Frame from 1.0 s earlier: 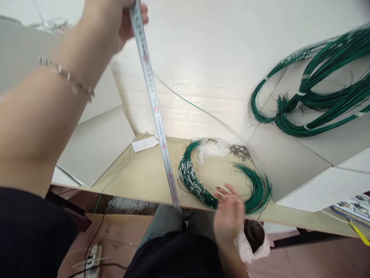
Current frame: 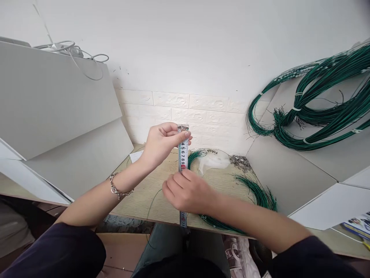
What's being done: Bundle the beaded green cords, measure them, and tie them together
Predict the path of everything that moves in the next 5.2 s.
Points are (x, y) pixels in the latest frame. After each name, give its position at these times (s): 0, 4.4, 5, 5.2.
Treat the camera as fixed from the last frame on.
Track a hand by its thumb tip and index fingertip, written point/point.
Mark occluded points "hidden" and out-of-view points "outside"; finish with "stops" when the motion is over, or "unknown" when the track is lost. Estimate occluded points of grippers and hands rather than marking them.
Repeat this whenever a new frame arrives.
green tape measure with metal blade: (183, 164) (153, 181) (177, 183) (183, 187)
single thin green cord: hidden (122, 120) (161, 176) (173, 189)
left hand: (190, 133)/(182, 137) (146, 147)/(147, 149) (175, 151)/(176, 153) (185, 164)/(187, 164)
right hand: (169, 187)/(171, 189) (156, 143)/(154, 149) (180, 182)/(176, 184) (185, 158)/(177, 158)

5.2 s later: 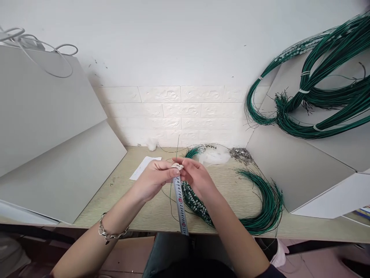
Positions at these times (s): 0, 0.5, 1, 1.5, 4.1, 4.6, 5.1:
green tape measure with metal blade: (180, 201) (178, 197) (178, 189) (178, 186) (167, 137) (156, 134) (119, 138)
single thin green cord: (171, 197) (164, 194) (173, 196) (176, 186) (169, 141) (158, 135) (158, 140)
left hand: (180, 172)/(183, 171) (176, 164)/(178, 166) stops
right hand: (181, 162)/(172, 163) (185, 190)/(186, 199) (183, 193)/(184, 205) (183, 191)/(183, 203) (192, 239)/(191, 241) (197, 248)/(195, 253) (226, 257)/(218, 256)

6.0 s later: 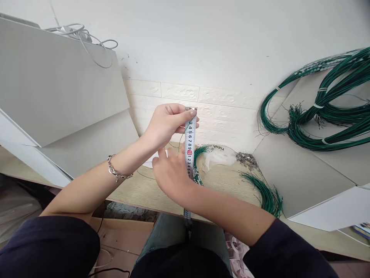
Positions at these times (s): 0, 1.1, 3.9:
green tape measure with metal blade: (190, 158) (161, 176) (251, 261)
single thin green cord: (180, 145) hidden (161, 178)
left hand: (199, 110)/(194, 119) (156, 140)/(158, 145) (137, 152)/(139, 153)

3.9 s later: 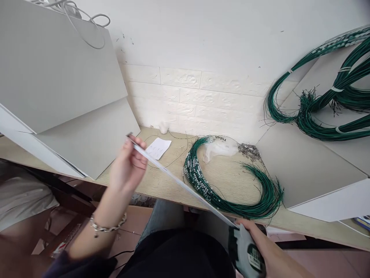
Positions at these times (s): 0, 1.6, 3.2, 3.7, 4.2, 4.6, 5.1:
green tape measure with metal blade: (246, 249) (127, 153) (146, 146) (143, 145) stops
single thin green cord: (185, 138) (185, 138) (185, 138) (183, 139) (194, 135) (199, 136) (203, 135)
left hand: (131, 139)/(133, 140) (135, 155)/(128, 146) (145, 150)/(144, 144) (154, 139)/(154, 139) (187, 149)/(184, 152) (181, 138)/(181, 141) (178, 133)/(182, 130)
right hand: (238, 268)/(231, 219) (204, 169)/(202, 169) unknown

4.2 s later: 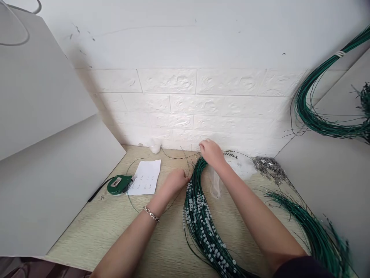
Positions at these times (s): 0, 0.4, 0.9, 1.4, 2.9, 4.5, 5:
single thin green cord: (195, 154) (202, 153) (207, 152) hidden (181, 194) (187, 228) (187, 229)
single thin green cord: (139, 212) (139, 212) (139, 212) (139, 212) (154, 236) (153, 250) (153, 253)
left hand: (189, 178)/(185, 183) (178, 165)/(179, 168) (173, 162)/(179, 155) (174, 156)/(177, 149) (179, 158)/(180, 168) (193, 167)/(193, 171) (196, 171)/(195, 170)
right hand: (202, 147)/(200, 148) (219, 152)/(217, 152) (233, 145)/(232, 147) unknown

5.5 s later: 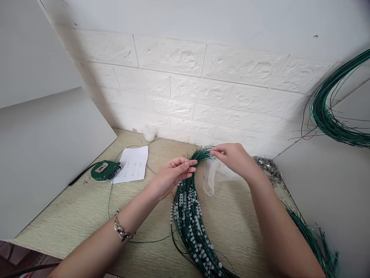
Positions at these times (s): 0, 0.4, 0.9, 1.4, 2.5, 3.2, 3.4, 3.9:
single thin green cord: (172, 224) (172, 226) (171, 227) (172, 228) (161, 226) (163, 224) (163, 225) (163, 221)
left hand: (191, 163)/(190, 165) (188, 159)/(189, 163) (186, 158)/(186, 160) (191, 161)/(190, 164) (192, 167)/(194, 172) (191, 166)/(196, 170) (192, 168)/(195, 173) (193, 168)/(194, 175)
right hand: (214, 154)/(212, 157) (197, 160)/(191, 158) (193, 156)/(190, 156) (194, 155)/(192, 157) (191, 163)/(188, 167) (192, 163)/(188, 166) (192, 165)/(188, 168) (195, 168)/(192, 171)

